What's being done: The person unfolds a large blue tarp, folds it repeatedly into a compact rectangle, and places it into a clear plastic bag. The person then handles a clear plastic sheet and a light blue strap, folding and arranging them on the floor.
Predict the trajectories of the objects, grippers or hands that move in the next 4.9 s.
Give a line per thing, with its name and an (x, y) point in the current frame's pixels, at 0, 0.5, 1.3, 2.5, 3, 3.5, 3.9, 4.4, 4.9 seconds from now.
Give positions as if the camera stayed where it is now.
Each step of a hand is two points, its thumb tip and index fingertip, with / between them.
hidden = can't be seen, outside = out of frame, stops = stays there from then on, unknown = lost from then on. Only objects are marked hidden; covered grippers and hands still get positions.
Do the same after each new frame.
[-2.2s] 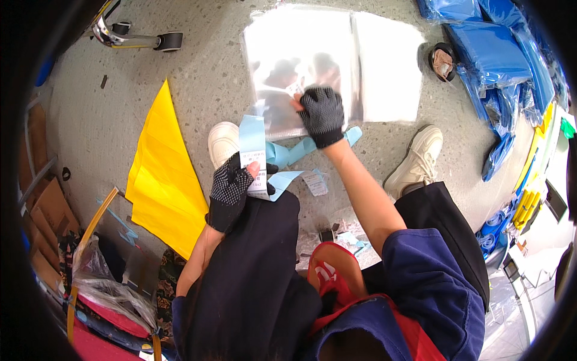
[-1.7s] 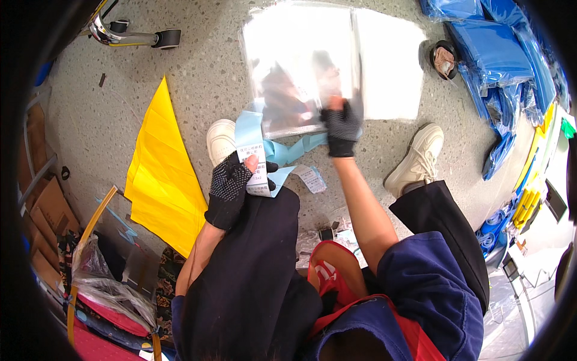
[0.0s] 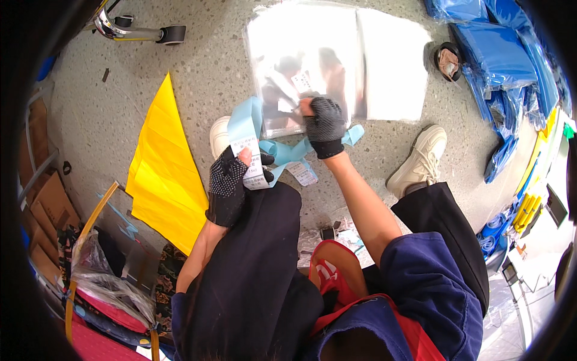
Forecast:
light blue label backing strip: (248, 149) (272, 150) (245, 147) (273, 153) (249, 147) (108, 177) (248, 112) (264, 114) (268, 121)
clear plastic bag: (303, 70) (394, 66) (394, 66) hidden hidden hidden hidden hidden hidden
clear plastic bag: hidden (305, 63) (301, 70) (392, 65) (392, 65) (392, 65) (392, 65) (392, 65) hidden
clear plastic bag: hidden hidden hidden (297, 66) (297, 66) (297, 66) (298, 67) (304, 69) (393, 66)
white printed label: hidden (272, 138) (293, 86) hidden hidden hidden hidden hidden hidden
white printed label: hidden hidden hidden (274, 148) (285, 110) (293, 84) (297, 83) (298, 83) (397, 81)
left hand: (247, 149)/(258, 144) (276, 163)/(278, 150) (244, 150)/(256, 145) (275, 171)/(277, 160) (239, 153)/(254, 151) (102, 184)/(131, 198) (245, 101)/(261, 98) (262, 108)/(276, 102) (269, 134)/(285, 126)
right hand: (301, 107)/(306, 103) (282, 144)/(283, 128) (288, 121)/(291, 105) (281, 152)/(280, 141) (312, 79)/(316, 72) (287, 117)/(293, 108) (295, 109)/(296, 106) (319, 109)/(319, 108) (287, 124)/(285, 114)

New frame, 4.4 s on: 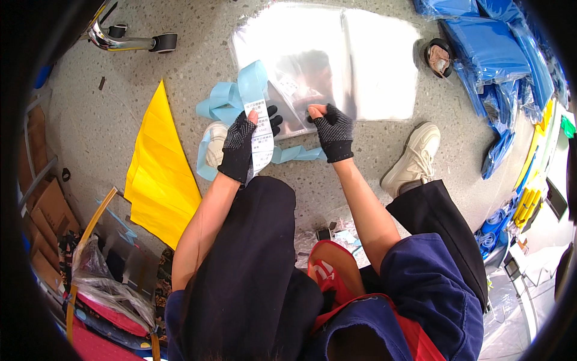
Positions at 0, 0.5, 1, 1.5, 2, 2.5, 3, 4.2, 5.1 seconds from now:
light blue label backing strip: (255, 117) (258, 125) (251, 136) (129, 148) (231, 112) (251, 117) (230, 131) (246, 107) (245, 139)
clear plastic bag: (293, 72) (382, 65) (382, 65) (382, 65) (382, 65) hidden hidden hidden hidden
clear plastic bag: hidden (291, 69) (291, 69) (291, 69) (289, 72) (380, 64) (380, 64) hidden hidden
clear plastic bag: hidden hidden hidden hidden hidden (288, 70) (288, 70) (379, 68) (382, 64)
white printed label: (288, 86) (384, 79) hidden hidden hidden hidden hidden hidden hidden
white printed label: hidden (262, 124) (273, 114) (294, 80) (292, 79) hidden hidden hidden hidden
left hand: (253, 111)/(267, 106) (258, 137)/(275, 129) (259, 158)/(260, 149) (103, 166)/(113, 153) (238, 110)/(252, 106) (252, 127)/(269, 132) (226, 145)/(229, 139) (247, 109)/(260, 107) (248, 151)/(254, 147)
right hand: (310, 111)/(310, 110) (277, 126)/(275, 117) (280, 112)/(283, 111) (279, 114)/(286, 106) (284, 107)/(287, 105) (269, 130)/(274, 106) (292, 89)/(297, 88) (396, 115)/(384, 106) (254, 133)/(255, 127)

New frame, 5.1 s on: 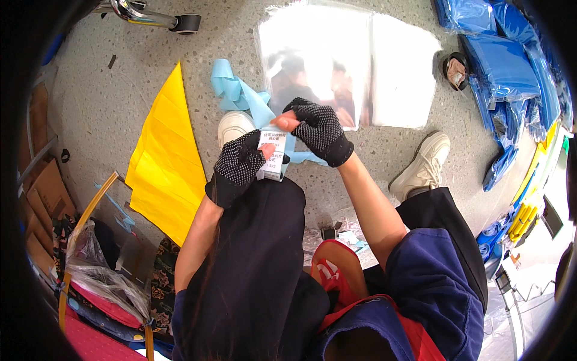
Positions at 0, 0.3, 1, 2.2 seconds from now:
light blue label backing strip: (266, 131) (165, 100) (222, 117) (269, 111)
clear plastic bag: (316, 69) (316, 69) (311, 71) (396, 75)
white printed label: (283, 121) (292, 106) (310, 80) hidden
left hand: (270, 143)/(274, 140) (139, 137)/(149, 135) (210, 121)/(221, 121) (267, 110)/(274, 113)
right hand: (278, 126)/(278, 119) (311, 82)/(314, 77) (291, 118)/(300, 97) (460, 70)/(465, 73)

